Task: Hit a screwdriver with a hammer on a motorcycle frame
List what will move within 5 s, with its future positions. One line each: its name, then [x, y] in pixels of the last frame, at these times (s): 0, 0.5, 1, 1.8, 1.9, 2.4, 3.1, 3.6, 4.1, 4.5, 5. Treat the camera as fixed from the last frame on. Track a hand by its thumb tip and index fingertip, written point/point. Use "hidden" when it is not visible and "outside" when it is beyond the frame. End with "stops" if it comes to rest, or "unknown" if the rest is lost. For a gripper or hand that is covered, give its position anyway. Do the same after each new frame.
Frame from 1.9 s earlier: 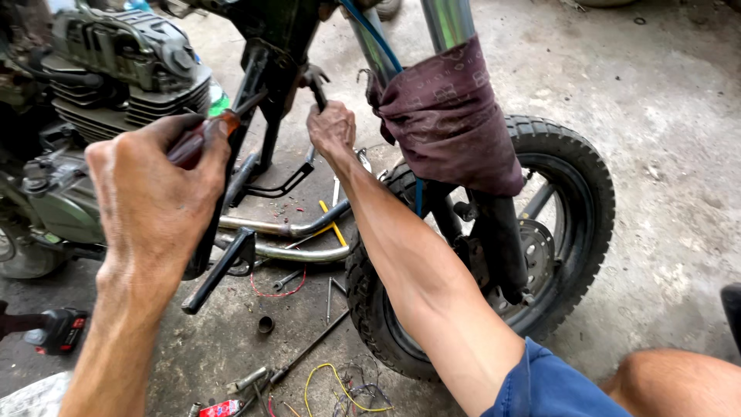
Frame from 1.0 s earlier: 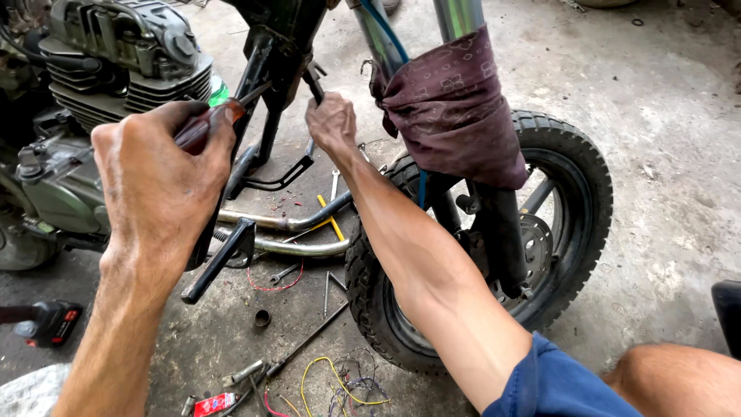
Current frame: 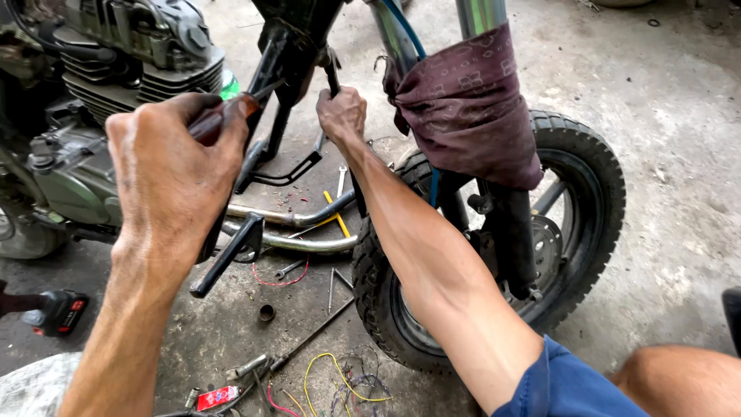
red-handled screwdriver: [230, 114] [233, 113] [236, 113] [244, 116] [248, 113] [239, 97] [220, 102] [207, 105] hidden hidden hidden
claw hammer with black handle: [344, 127] [343, 129] [335, 125] [333, 133] [332, 133] [314, 164] [319, 93] [330, 82] [356, 90] [360, 83] [384, 88]
left hand: [242, 99]/[235, 116] [243, 102]/[237, 115] [248, 102]/[238, 127] [257, 108]/[249, 118] [259, 108]/[251, 120] [266, 101]/[223, 75] [243, 132]/[218, 89] [218, 111]/[216, 91] [227, 114]/[234, 95] [227, 120]/[235, 83] [231, 115]/[246, 90]
right hand: [327, 90]/[329, 105] [327, 100]/[327, 111] [322, 98]/[322, 108] [328, 89]/[324, 109] [327, 91]/[327, 109] [336, 100]/[338, 111] [231, 122]/[215, 88] [235, 114]/[220, 96] [221, 130]/[222, 94] [219, 114]/[191, 74] [240, 118]/[255, 88]

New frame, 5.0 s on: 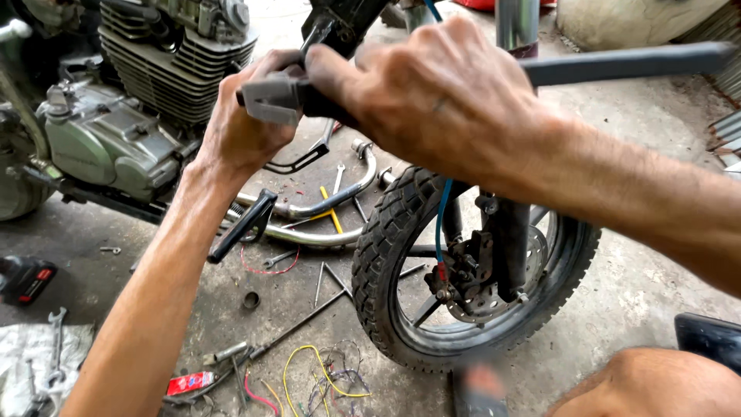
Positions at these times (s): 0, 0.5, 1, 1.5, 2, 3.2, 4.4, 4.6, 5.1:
red-handled screwdriver: hidden [306, 98] [388, 91] [266, 85] [291, 83] [301, 83] [280, 96] [278, 95] [274, 96]
claw hammer with black handle: [463, 79] [442, 58] [555, 49] [541, 51] [469, 112] [336, 166] [306, 184] [306, 176] [316, 185]
left hand: [290, 90]/[310, 69] [330, 97]/[326, 73] [392, 48]/[394, 83] [297, 51]/[306, 94] [296, 67]/[277, 47] [290, 99]/[253, 45] [298, 70]/[308, 72] stops
right hand: [330, 87]/[349, 63] [415, 52]/[405, 23] outside/[547, 12] outside/[530, 37] [437, 53]/[431, 78] [342, 142]/[321, 168] [300, 185]/[290, 173] [301, 179]/[290, 163] [300, 192]/[289, 184]

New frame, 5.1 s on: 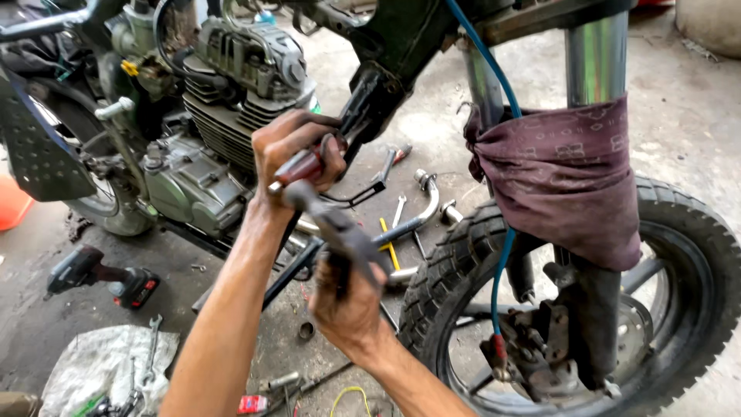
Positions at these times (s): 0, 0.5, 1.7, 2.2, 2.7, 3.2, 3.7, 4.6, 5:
red-handled screwdriver: [306, 162] [312, 161] [307, 207] [347, 198] [368, 185] [355, 176] [331, 170] [243, 157] [459, 180]
claw hammer with black handle: [339, 255] [333, 241] [411, 299] [424, 277] [418, 282] [413, 285] [412, 281] [403, 307] [487, 332]
left hand: [330, 134]/[340, 137] [328, 135]/[340, 138] [331, 186]/[328, 170] [365, 179]/[368, 167] [385, 179]/[379, 158] [373, 164]/[372, 150] [355, 147]/[359, 144] [290, 139]/[280, 127] [502, 184]/[482, 143]
right hand: [320, 264]/[314, 251] [318, 245]/[308, 241] [404, 301]/[390, 311] [421, 277]/[401, 287] unknown

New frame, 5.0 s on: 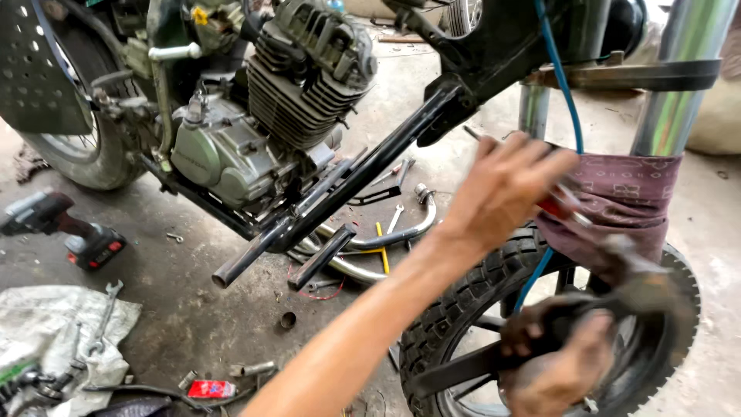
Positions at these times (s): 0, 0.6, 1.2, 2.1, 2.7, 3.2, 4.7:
red-handled screwdriver: [538, 195] [506, 215] [458, 190] [388, 168] [384, 156] [389, 163] [413, 166]
claw hammer with black handle: [556, 330] [571, 241] [513, 245] [374, 210] [345, 210] [441, 303] [464, 181]
left hand: [579, 205]/[571, 166] [536, 213]/[524, 189] [484, 193]/[475, 186] [414, 143]/[398, 146] [395, 134]/[393, 138] [399, 138]/[393, 136] [416, 149]/[410, 167]
right hand: [600, 318]/[551, 309] [512, 221]/[537, 206] [461, 226]/[483, 205] [368, 218]/[370, 195] [364, 183]/[365, 170] [407, 291]/[408, 269] [494, 117]/[462, 149]

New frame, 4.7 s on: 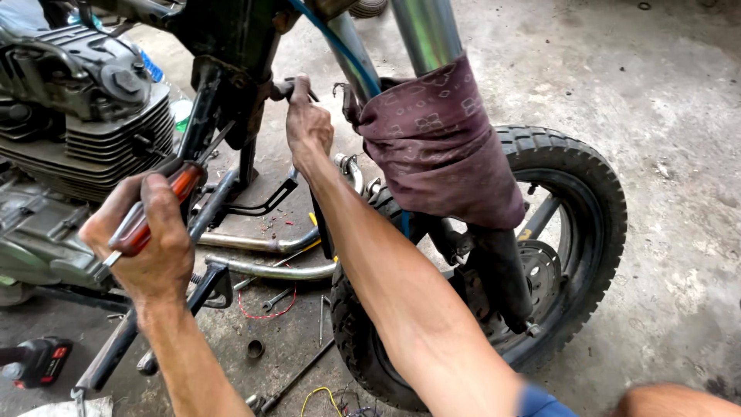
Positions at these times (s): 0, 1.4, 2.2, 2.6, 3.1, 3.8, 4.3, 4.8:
red-handled screwdriver: [171, 193] [158, 193] [157, 196] [155, 196] [164, 200] [167, 200] [143, 236] [147, 235]
claw hammer with black handle: [309, 156] [300, 151] [311, 154] [306, 153] [302, 156] [297, 158] [300, 159] [295, 171]
left hand: [151, 177]/[176, 193] [145, 179]/[166, 192] [143, 179]/[166, 194] [138, 176]/[162, 191] [155, 175]/[169, 169] [157, 180]/[173, 172] [116, 202]/[161, 188] [108, 210]/[162, 193]

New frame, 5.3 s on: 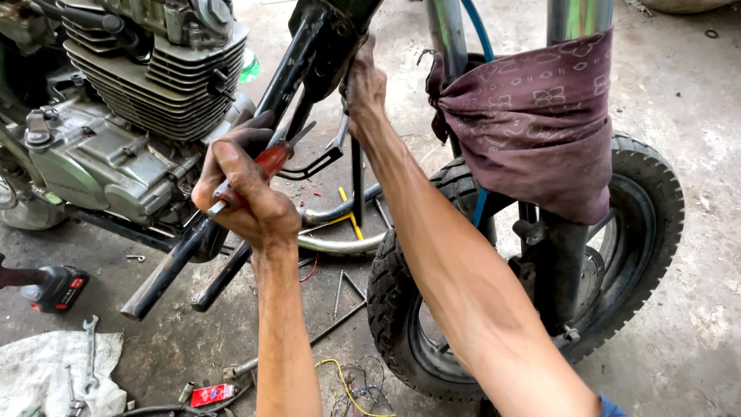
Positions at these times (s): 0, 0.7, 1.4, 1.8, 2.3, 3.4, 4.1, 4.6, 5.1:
red-handled screwdriver: [263, 167] [236, 167] [234, 166] [261, 203] [235, 215] [250, 115] [235, 157] [252, 100] hidden
claw hammer with black handle: [355, 133] [350, 154] [346, 151] [333, 194] [325, 191] [346, 289] [376, 245] [382, 153] [358, 147]
left hand: [224, 150]/[274, 139] [184, 160]/[240, 134] [244, 120]/[233, 84] [254, 138]/[258, 154] [231, 182]/[250, 142] [235, 69]/[250, 103] [273, 111]/[263, 119] [184, 61]/[219, 97] [156, 128]/[229, 115]
right hand: [370, 40]/[358, 81] [392, 62]/[360, 95] [385, 89]/[384, 96] [377, 151]/[359, 150] [356, 136]/[331, 158] [371, 227]/[340, 246] [199, 295]/[59, 286] [299, 133]/[194, 168] [275, 134]/[151, 148]

